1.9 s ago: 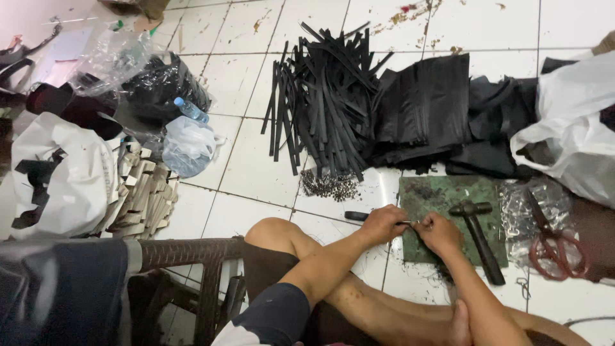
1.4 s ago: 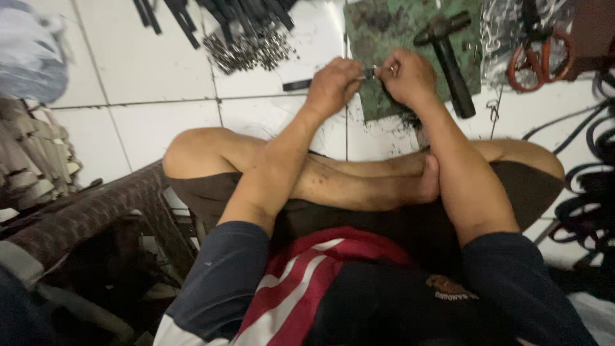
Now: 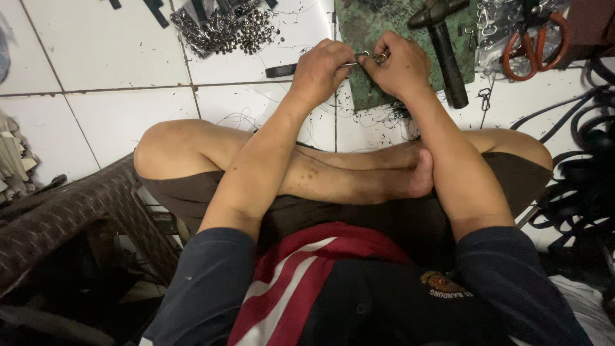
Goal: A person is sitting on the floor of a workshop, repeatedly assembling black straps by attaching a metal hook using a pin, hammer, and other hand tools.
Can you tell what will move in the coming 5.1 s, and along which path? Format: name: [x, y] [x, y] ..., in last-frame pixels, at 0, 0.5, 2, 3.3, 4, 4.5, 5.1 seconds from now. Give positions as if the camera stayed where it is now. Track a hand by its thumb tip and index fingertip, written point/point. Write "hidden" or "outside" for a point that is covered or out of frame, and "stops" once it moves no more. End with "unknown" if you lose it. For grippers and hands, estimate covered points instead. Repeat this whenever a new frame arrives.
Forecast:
black strap with metal hook: [293, 69] [342, 61] [292, 67] [297, 69] [295, 68] [344, 56] [343, 57]
metal punch pin: [349, 64] [347, 34] hidden hidden [346, 69] [343, 23] [342, 31]
left hand: [346, 69]/[352, 57] [349, 42]/[351, 33] [340, 69]/[341, 67] [342, 73]/[341, 68] [352, 62]/[352, 53] [344, 37]/[346, 27] [349, 37]/[352, 39]

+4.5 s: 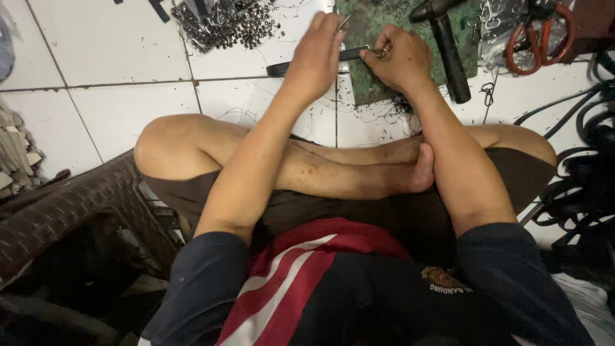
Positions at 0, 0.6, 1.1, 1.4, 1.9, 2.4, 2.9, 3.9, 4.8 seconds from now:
black strap with metal hook: [344, 55] [343, 56] [344, 57] [345, 57] [346, 57] [347, 58] [298, 71] [305, 65] [301, 71]
metal punch pin: [343, 22] [342, 31] [342, 33] [344, 36] [345, 42] [345, 42] [349, 46] [362, 51] [357, 49]
black-handled hammer: [446, 46] [446, 46] [446, 46] [446, 46] [446, 46] [446, 46] [444, 39] [401, 58] [441, 34]
left hand: [344, 36]/[346, 26] [349, 37]/[351, 38] [349, 37]/[350, 38] [350, 41]/[353, 42] [350, 46]/[355, 46] [350, 47]/[354, 49] [352, 53]/[354, 51] [351, 65]/[365, 49] [358, 58]/[358, 52]
right hand: [362, 51]/[379, 52] [362, 52]/[380, 53] [362, 54]/[379, 54] [362, 54]/[378, 55] [361, 54]/[379, 53] [362, 54]/[378, 54] [427, 37]/[439, 28] [380, 81]/[397, 66] [432, 34]/[446, 30]

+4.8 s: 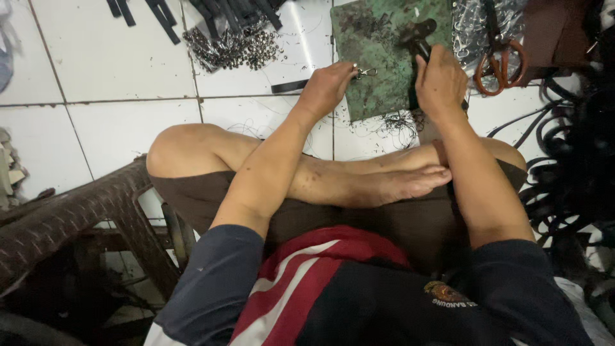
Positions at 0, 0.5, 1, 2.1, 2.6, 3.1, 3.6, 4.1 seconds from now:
black strap with metal hook: [302, 86] [304, 85] [341, 76] [359, 140] [358, 149] [362, 149] [359, 149] [350, 148]
metal punch pin: [354, 67] [356, 72] hidden [353, 133] [347, 139] [352, 141] [349, 144] [341, 144]
left hand: [355, 75]/[354, 70] [354, 76]/[358, 73] [334, 63]/[336, 62] [366, 145]/[360, 151] [358, 148]/[353, 151] [361, 157]/[361, 155] [355, 160]/[357, 160] [347, 159]/[350, 152]
right hand: [419, 55]/[430, 52] [361, 72]/[359, 72] [359, 74]/[361, 67] [381, 123]/[374, 125] [431, 120]/[429, 122] [377, 136]/[379, 127] [372, 136]/[371, 131] [357, 137]/[358, 131]

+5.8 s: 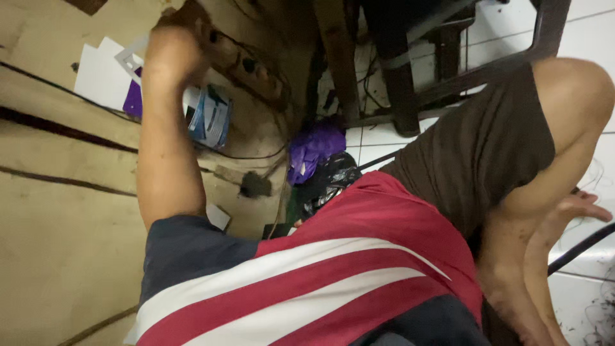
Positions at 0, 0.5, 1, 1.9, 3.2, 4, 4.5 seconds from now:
black strap with metal hook: hidden [597, 222] [561, 191] [472, 115] [461, 97] outside outside
left hand: [201, 43]/[199, 21] [207, 87]/[200, 86] [278, 124]/[275, 126] [487, 114]/[493, 121] [487, 80]/[490, 81] outside outside

